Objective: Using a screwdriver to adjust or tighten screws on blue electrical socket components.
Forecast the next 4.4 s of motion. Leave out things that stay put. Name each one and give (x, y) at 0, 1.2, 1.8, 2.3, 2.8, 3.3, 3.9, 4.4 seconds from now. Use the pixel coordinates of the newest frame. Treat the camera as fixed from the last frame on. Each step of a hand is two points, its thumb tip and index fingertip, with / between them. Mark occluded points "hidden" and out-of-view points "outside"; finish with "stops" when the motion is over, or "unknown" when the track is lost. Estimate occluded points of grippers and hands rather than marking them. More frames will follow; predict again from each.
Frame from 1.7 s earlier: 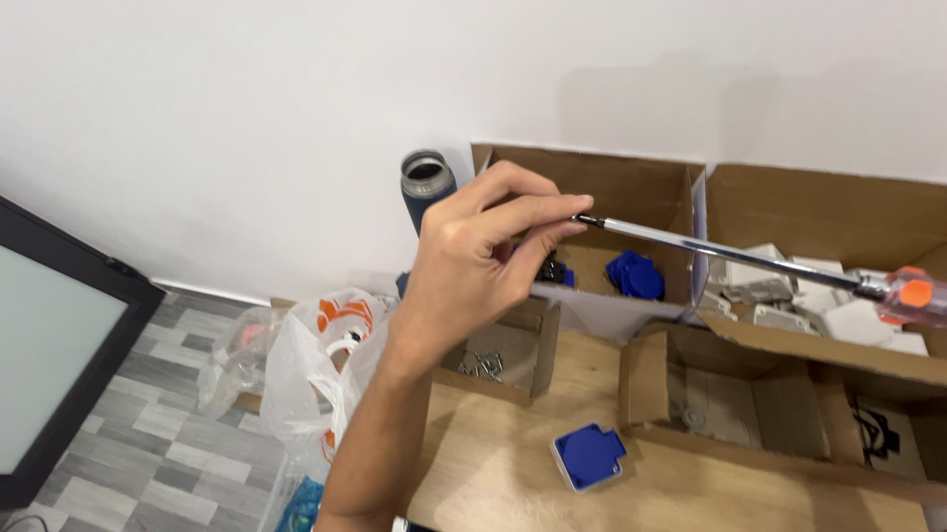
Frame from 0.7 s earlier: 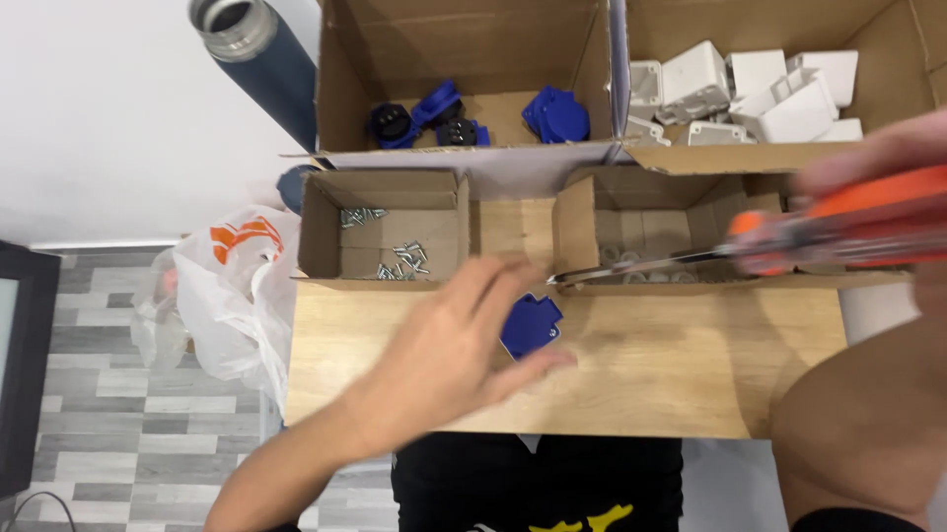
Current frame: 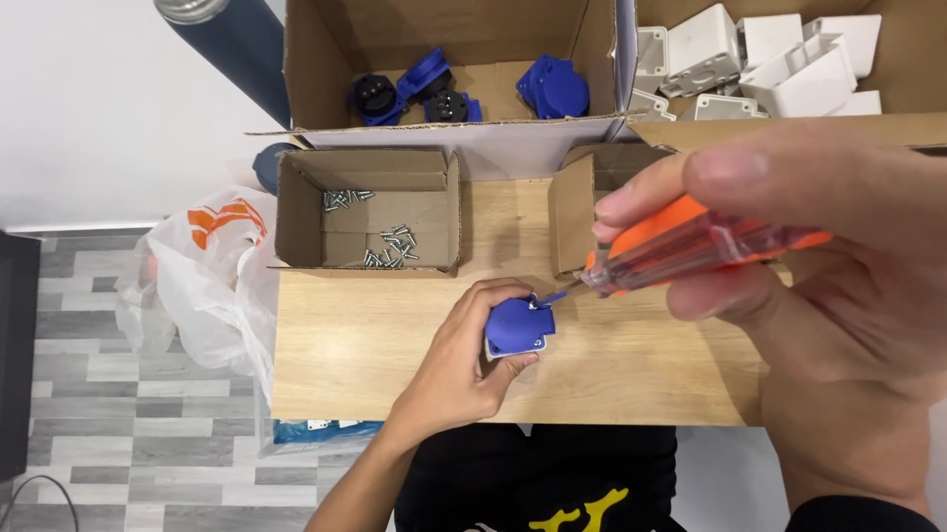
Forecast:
orange-handled screwdriver: (614, 270) (582, 287) (580, 279) (597, 297) (582, 287) (573, 296) (576, 308) (588, 315)
right hand: (699, 259)/(741, 131) (558, 314)/(588, 248) (558, 292)/(591, 221) (612, 308)/(596, 194) (586, 295)/(549, 191) (497, 319)/(546, 248) (541, 323)/(572, 258) (595, 318)/(590, 281)

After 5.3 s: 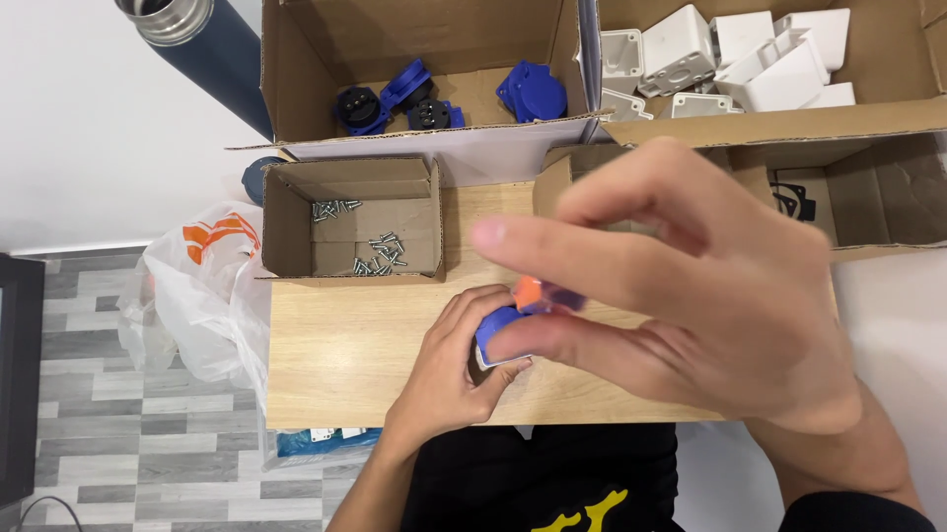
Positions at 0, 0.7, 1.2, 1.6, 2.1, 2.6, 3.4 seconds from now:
orange-handled screwdriver: (536, 294) (545, 285) (541, 292) (536, 302) (631, 275) (579, 245) (508, 204)
blue socket on white housing: (500, 334) (507, 334) (508, 332) (500, 333) (517, 336) (532, 335) (515, 311)
left hand: (533, 362)/(518, 298) (531, 360)/(520, 301) (530, 357)/(520, 297) (531, 357)/(520, 294) (532, 357)/(519, 304) (543, 355)/(549, 307) (519, 321)/(546, 303)
right hand: (502, 320)/(503, 238) (562, 300)/(516, 240) (556, 287)/(508, 251) (502, 326)/(519, 257) (667, 276)/(649, 235) unknown

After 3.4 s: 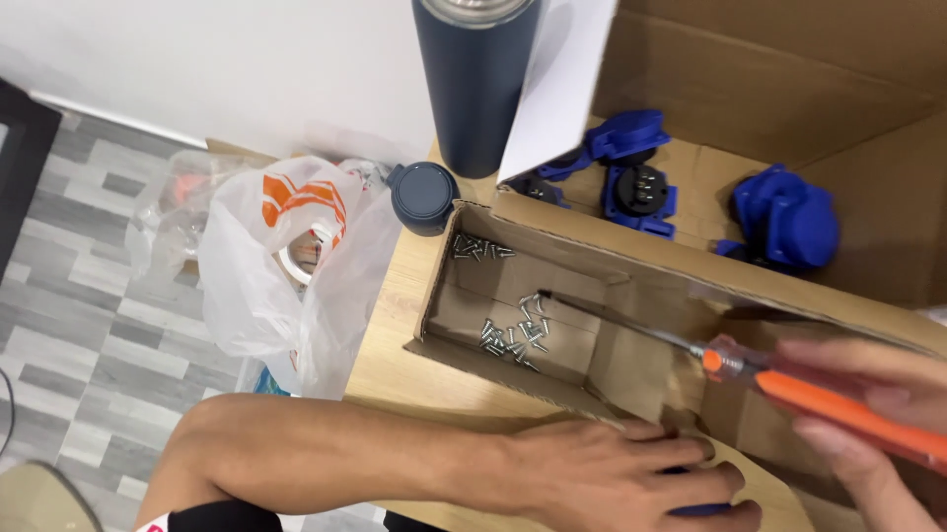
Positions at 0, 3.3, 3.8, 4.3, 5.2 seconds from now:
orange-handled screwdriver: (732, 362) outside outside outside outside
blue socket on white housing: (698, 499) outside stops
small silver screw: hidden (643, 251) outside outside outside
right hand: (800, 415)/(788, 352) outside outside outside outside

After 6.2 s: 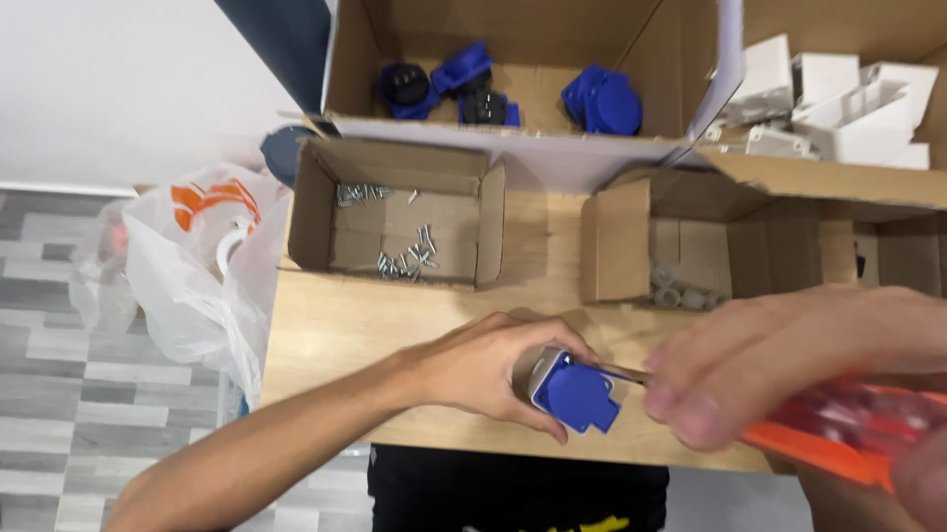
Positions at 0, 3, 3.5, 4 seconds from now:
orange-handled screwdriver: (755, 421) hidden hidden (658, 341)
blue socket on white housing: (573, 393) (584, 362) stops
small silver screw: (567, 359) hidden hidden (566, 337)
left hand: (561, 445)/(589, 357) (575, 414)/(575, 321) stops

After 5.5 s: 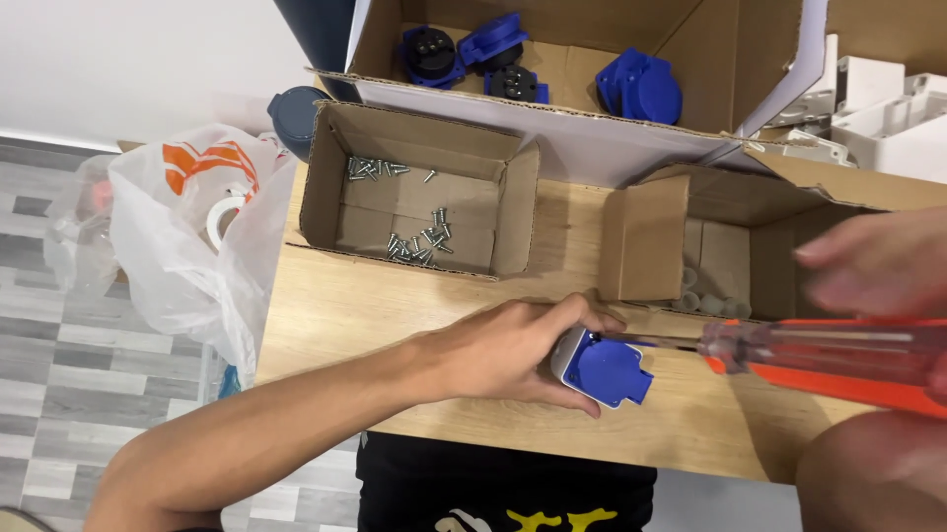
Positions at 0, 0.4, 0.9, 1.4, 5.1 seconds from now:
orange-handled screwdriver: (732, 347) (721, 339) (715, 344) (633, 209) hidden
blue socket on white housing: (604, 369) (601, 369) (601, 369) (600, 368) (580, 305)
left hand: (591, 421)/(598, 328) (586, 421)/(596, 327) (588, 417)/(601, 328) (589, 420)/(600, 329) (594, 351)/(578, 295)
right hand: (837, 446)/(868, 296) (823, 382)/(783, 286) (732, 321)/(772, 242) (756, 232)/(774, 171) unknown

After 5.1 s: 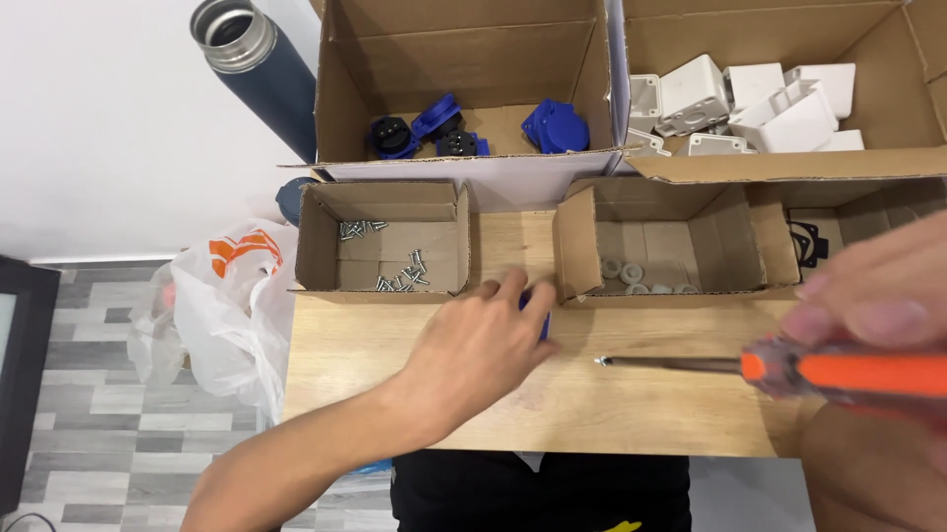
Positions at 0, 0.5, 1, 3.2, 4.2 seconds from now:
orange-handled screwdriver: hidden (651, 309) (613, 318) (597, 340) (577, 326)
small silver screw: hidden (561, 320) (536, 319) (535, 334) (533, 332)
left hand: (557, 352)/(531, 304) (573, 335)/(551, 279) (561, 343)/(557, 292) (555, 350)/(556, 313) (553, 352)/(554, 312)

